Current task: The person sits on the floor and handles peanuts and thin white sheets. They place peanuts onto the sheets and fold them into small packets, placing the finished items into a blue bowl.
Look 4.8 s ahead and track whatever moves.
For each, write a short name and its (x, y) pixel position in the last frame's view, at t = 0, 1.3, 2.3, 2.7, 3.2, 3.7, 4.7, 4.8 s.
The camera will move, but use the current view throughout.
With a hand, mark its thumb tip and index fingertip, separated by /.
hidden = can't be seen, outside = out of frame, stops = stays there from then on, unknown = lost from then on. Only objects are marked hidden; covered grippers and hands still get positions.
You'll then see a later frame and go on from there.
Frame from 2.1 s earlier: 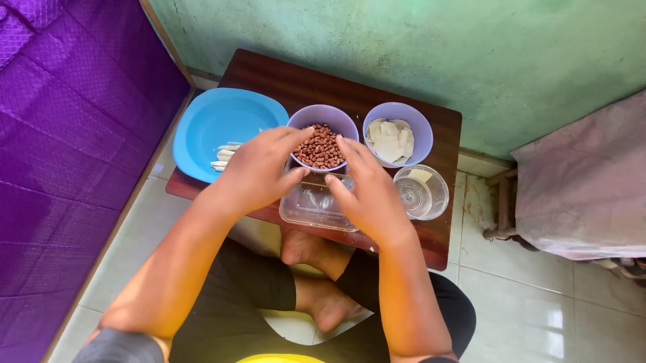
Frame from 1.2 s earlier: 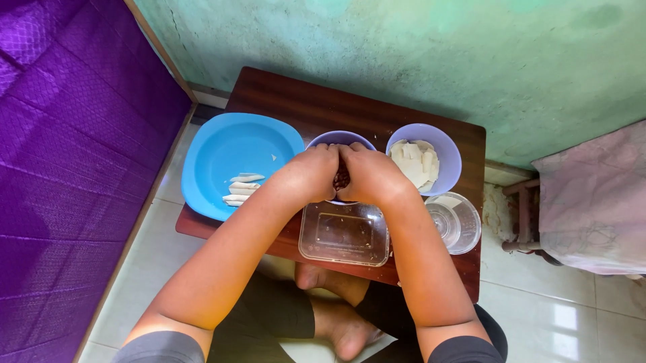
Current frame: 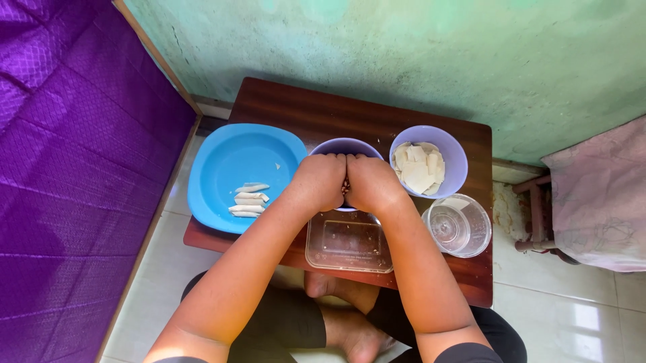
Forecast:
handful of red-brown peanuts: (345, 187) (344, 181) (344, 177) (344, 176) (346, 175) (345, 174) (349, 170) (350, 168)
right hand: (357, 187)/(353, 171) (353, 186)/(350, 173) (351, 185)/(349, 172) (350, 186)/(349, 174) (347, 186)/(348, 170) (346, 187)/(349, 169) (343, 180)/(349, 169) (345, 177)/(349, 171)

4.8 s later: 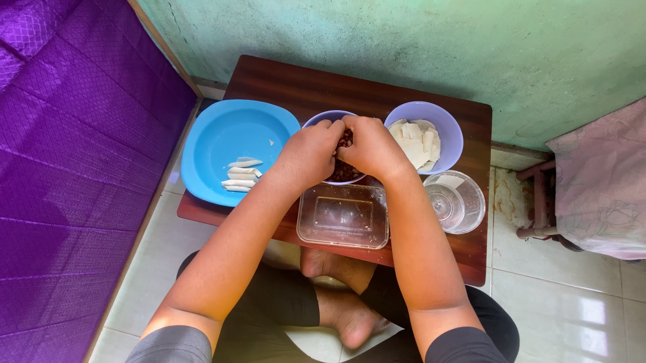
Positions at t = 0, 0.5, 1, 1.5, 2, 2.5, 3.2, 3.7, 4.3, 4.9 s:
handful of red-brown peanuts: (344, 141) (336, 152) (339, 162) (340, 154) (341, 150) (339, 146) (341, 143) (337, 158) stops
left hand: (329, 153)/(335, 138) (323, 169)/(320, 142) (328, 167)/(328, 143) (331, 163)/(332, 146) (332, 160)/(337, 144) (332, 158)/(338, 137) (335, 156)/(343, 137) (319, 165)/(326, 140) (329, 174)/(325, 142) (328, 167)/(327, 144)
right hand: (339, 150)/(343, 144) (337, 164)/(341, 140) (346, 169)/(346, 141) (343, 160)/(348, 147) (339, 159)/(346, 144) (339, 154)/(343, 140) (340, 153)/(338, 137) (343, 155)/(332, 134) (344, 165)/(339, 136) (344, 161)/(344, 142)

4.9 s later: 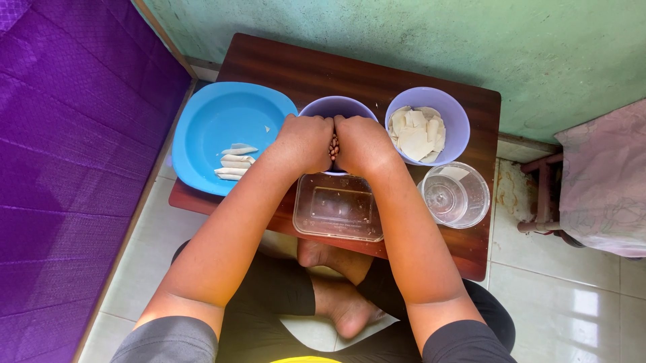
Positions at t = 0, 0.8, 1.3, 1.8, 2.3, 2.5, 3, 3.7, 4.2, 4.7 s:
handful of red-brown peanuts: (333, 146) (331, 140) (332, 139) (332, 138) (332, 140) (332, 138) (334, 132) (336, 143) (331, 145) (332, 150)
right hand: (341, 152)/(342, 131) (336, 148)/(336, 135) (335, 148)/(336, 131) (335, 148)/(335, 127) (335, 146)/(339, 138) (335, 146)/(337, 136) (333, 145)/(332, 120) (343, 132)/(325, 110) (339, 165)/(331, 112) (342, 151)/(342, 133)

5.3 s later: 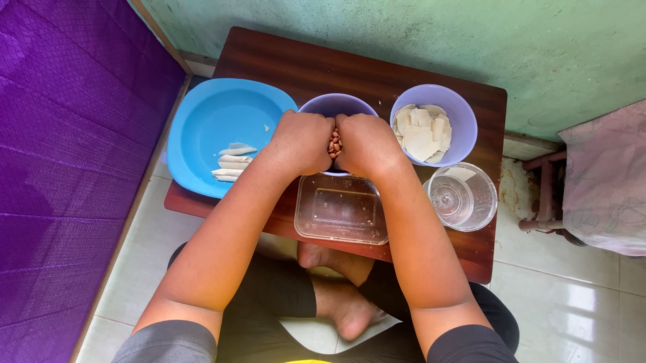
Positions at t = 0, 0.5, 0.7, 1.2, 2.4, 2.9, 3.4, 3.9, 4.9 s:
left hand: (319, 155)/(325, 140) (324, 153)/(326, 141) (325, 152)/(324, 144) (322, 145)/(320, 146) (324, 155)/(321, 151) (330, 157)/(326, 134) (329, 157)/(325, 125) (322, 151)/(325, 128) (323, 152)/(323, 130)
right hand: (344, 150)/(344, 135) (344, 150)/(345, 140) (345, 146)/(345, 141) (342, 148)/(345, 140) (344, 159)/(344, 155) (350, 162)/(351, 154) (349, 165)/(338, 139) (348, 162)/(343, 140) (344, 150)/(339, 135)

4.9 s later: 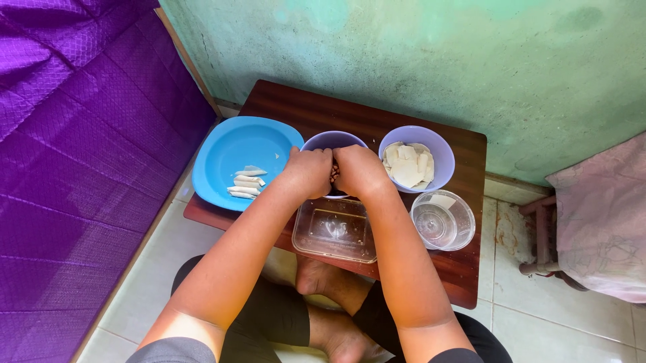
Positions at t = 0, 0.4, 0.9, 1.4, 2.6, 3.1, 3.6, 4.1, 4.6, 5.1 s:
handful of red-brown peanuts: (334, 171) (334, 172) (335, 172) (332, 176) (332, 170) (322, 164) stops
left hand: (322, 180)/(323, 162) (323, 178)/(324, 164) (323, 176)/(323, 168) (318, 169)/(319, 166) (324, 183)/(321, 170) (319, 182)/(319, 182) (332, 181)/(326, 185) (327, 189)/(326, 181) (234, 173)/(239, 164) (239, 181)/(246, 175)
right hand: (339, 177)/(336, 165) (339, 176)/(339, 169) (340, 175)/(340, 169) (344, 167)/(336, 164) (341, 176)/(335, 162) (334, 180)/(333, 181) (340, 175)/(336, 170) (324, 154)/(322, 149) (277, 175)/(278, 170) (267, 176)/(263, 171)

